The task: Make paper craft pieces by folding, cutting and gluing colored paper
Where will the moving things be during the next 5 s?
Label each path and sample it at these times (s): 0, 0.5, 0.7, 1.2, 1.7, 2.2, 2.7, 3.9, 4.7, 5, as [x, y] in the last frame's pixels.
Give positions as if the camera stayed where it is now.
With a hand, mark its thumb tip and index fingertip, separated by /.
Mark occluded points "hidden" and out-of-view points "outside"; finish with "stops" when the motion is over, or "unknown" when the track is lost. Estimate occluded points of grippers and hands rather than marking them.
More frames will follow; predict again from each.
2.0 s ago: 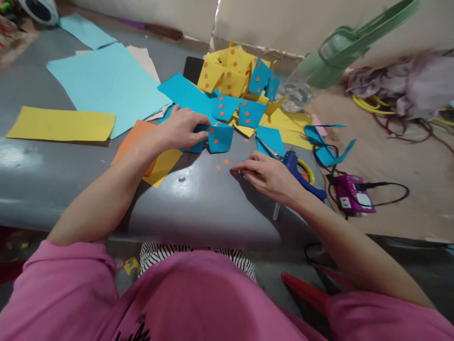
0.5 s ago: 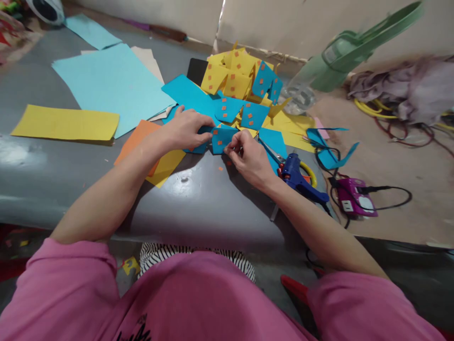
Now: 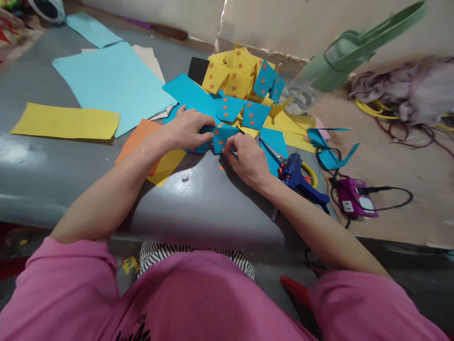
folded blue paper piece with orange dots: [224, 139] [225, 139] [225, 140] [224, 140] [223, 140] [223, 140] [223, 140] [239, 69] [252, 79] [252, 79]
left hand: [211, 134]/[213, 132] [212, 134]/[212, 131] [212, 134]/[212, 131] [211, 135]/[212, 132] [211, 134]/[211, 132] [210, 134]/[210, 135] [210, 134]/[209, 134] [258, 38]/[244, 45] [192, 113]/[181, 125] [147, 140]/[144, 135]
right hand: [226, 147]/[224, 150] [233, 148]/[228, 149] [229, 161]/[226, 154] [224, 160]/[220, 153] [217, 156]/[220, 169] [235, 151]/[228, 151] [226, 164]/[222, 148] [352, 144]/[327, 145] [332, 149]/[312, 150] [293, 171]/[279, 162]

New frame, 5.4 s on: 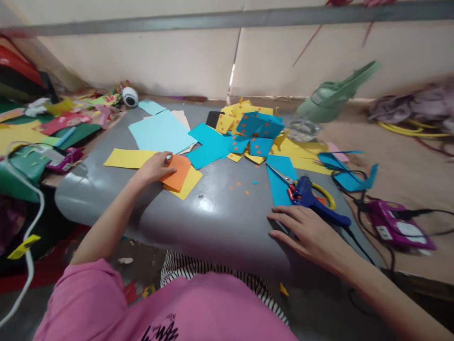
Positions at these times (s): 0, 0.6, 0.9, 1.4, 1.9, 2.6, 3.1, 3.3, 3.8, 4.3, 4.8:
large light blue paper sheet: [162, 133] [162, 133] [162, 133] [162, 133] [162, 133] [163, 128] [164, 129] [164, 129] [162, 128] [173, 132] [201, 170]
dark blue glue gun: [311, 197] [321, 182] [326, 180] stops
red-handled scissors: [291, 185] [295, 185] [300, 181] stops
left hand: [175, 169]/[173, 157] [166, 150]/[166, 148] [176, 153]/[173, 143] [187, 143]/[180, 140] [183, 136]/[183, 139] [180, 158]/[182, 147] [181, 156]/[181, 150] [182, 158]/[182, 149] [178, 151]/[179, 150] [160, 123]/[160, 126] [220, 200]/[224, 201]
right hand: [270, 231]/[266, 218] [306, 207]/[300, 196] [279, 200]/[272, 188] [245, 192]/[238, 187] [251, 189]/[244, 185] [250, 189]/[244, 188] [251, 189]/[244, 189] [250, 190]/[243, 189] [250, 189]/[243, 189] [251, 190]/[243, 190] [247, 190]/[240, 181]

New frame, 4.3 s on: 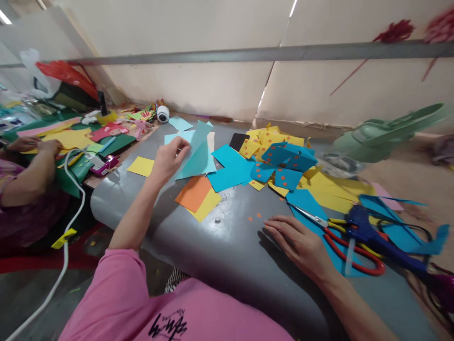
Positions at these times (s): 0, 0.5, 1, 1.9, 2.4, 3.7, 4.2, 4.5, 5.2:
large light blue paper sheet: [198, 156] [221, 194] [224, 190] [231, 191] [238, 222] [221, 214] [224, 219] [220, 207] [222, 209]
left hand: [187, 147]/[187, 149] [235, 229]/[240, 230] [245, 230]/[236, 227] [213, 204]/[214, 206] [207, 223]/[228, 220] [192, 221]/[215, 220] [202, 234]/[214, 233] [205, 222]/[201, 229] [199, 214]/[194, 221]
right hand: [271, 228]/[262, 225] [267, 226]/[260, 214] [265, 231]/[258, 228] [273, 225]/[268, 217] [293, 218]/[283, 202] [283, 227]/[281, 201] [283, 242]/[276, 240] [280, 239]/[276, 238] [275, 237]/[280, 245]

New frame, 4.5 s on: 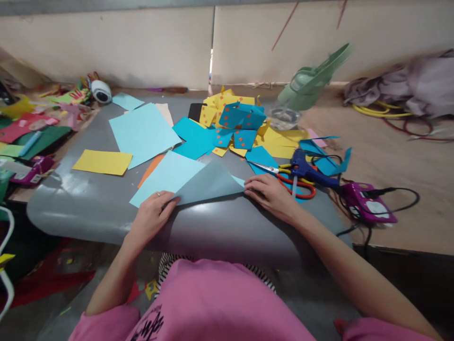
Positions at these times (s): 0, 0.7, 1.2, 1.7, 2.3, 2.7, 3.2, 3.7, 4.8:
large light blue paper sheet: [192, 180] [194, 182] [190, 182] [190, 181] [190, 181] [191, 181] [190, 181] [194, 178] [210, 190]
left hand: [176, 198]/[175, 205] [169, 191]/[166, 200] [168, 194]/[167, 202] [169, 192]/[169, 198] [169, 192]/[168, 198] [169, 192]/[168, 198] [170, 192]/[168, 198] [170, 198]/[172, 199] [176, 207]/[186, 204]
right hand: [245, 191]/[243, 192] [241, 191]/[247, 197] [240, 190]/[251, 198] [241, 191]/[253, 198] [244, 191]/[252, 198] [245, 193]/[252, 198] [246, 191]/[254, 197] [246, 199]/[244, 195] unknown

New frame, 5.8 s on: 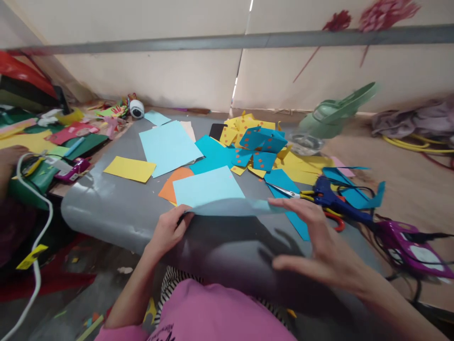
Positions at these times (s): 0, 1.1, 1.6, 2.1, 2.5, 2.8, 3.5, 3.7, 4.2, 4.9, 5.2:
large light blue paper sheet: [219, 193] [232, 234] [242, 218] [252, 203] [236, 227] [237, 204] [229, 204] stops
left hand: [189, 213]/[192, 214] [193, 227]/[204, 222] [175, 200]/[184, 193] [189, 213]/[191, 195] [193, 229]/[203, 232] [198, 217]/[189, 227] [194, 209]/[198, 202] [194, 210]/[199, 204] [192, 211]/[196, 206] stops
right hand: [272, 248]/[273, 206] [266, 227]/[252, 221] unknown

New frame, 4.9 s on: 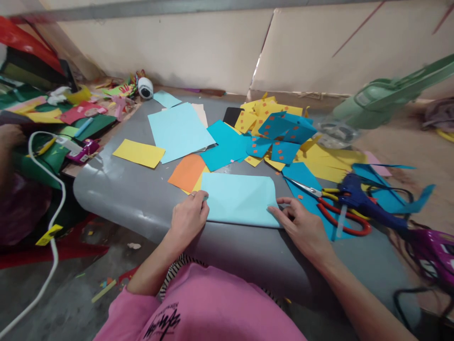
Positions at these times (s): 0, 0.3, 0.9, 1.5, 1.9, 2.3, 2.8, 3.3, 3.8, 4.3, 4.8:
large light blue paper sheet: [240, 199] [240, 199] [249, 192] [257, 216] [250, 208] [246, 203] [248, 202] [248, 202] [248, 202] [249, 197] [232, 192]
paper stack with red top sheet: hidden hidden hidden hidden hidden hidden [144, 150] [156, 156] [169, 139] stops
left hand: [201, 202]/[205, 196] [201, 202]/[206, 197] [223, 226]/[219, 192] [220, 213]/[233, 207] [220, 218]/[234, 206] [223, 219]/[239, 208] [231, 224]/[229, 183] [185, 200]/[163, 179] [221, 189]/[197, 164] [240, 215]/[234, 180] [221, 215]/[221, 214]
right hand: [270, 204]/[274, 204] [271, 204]/[275, 202] [290, 203]/[300, 202] [304, 213]/[310, 206] [310, 214]/[289, 213] [301, 218]/[273, 210] [301, 219]/[273, 211] [302, 220]/[273, 210] [300, 219]/[272, 210] [299, 217]/[273, 209] [288, 221]/[280, 215]

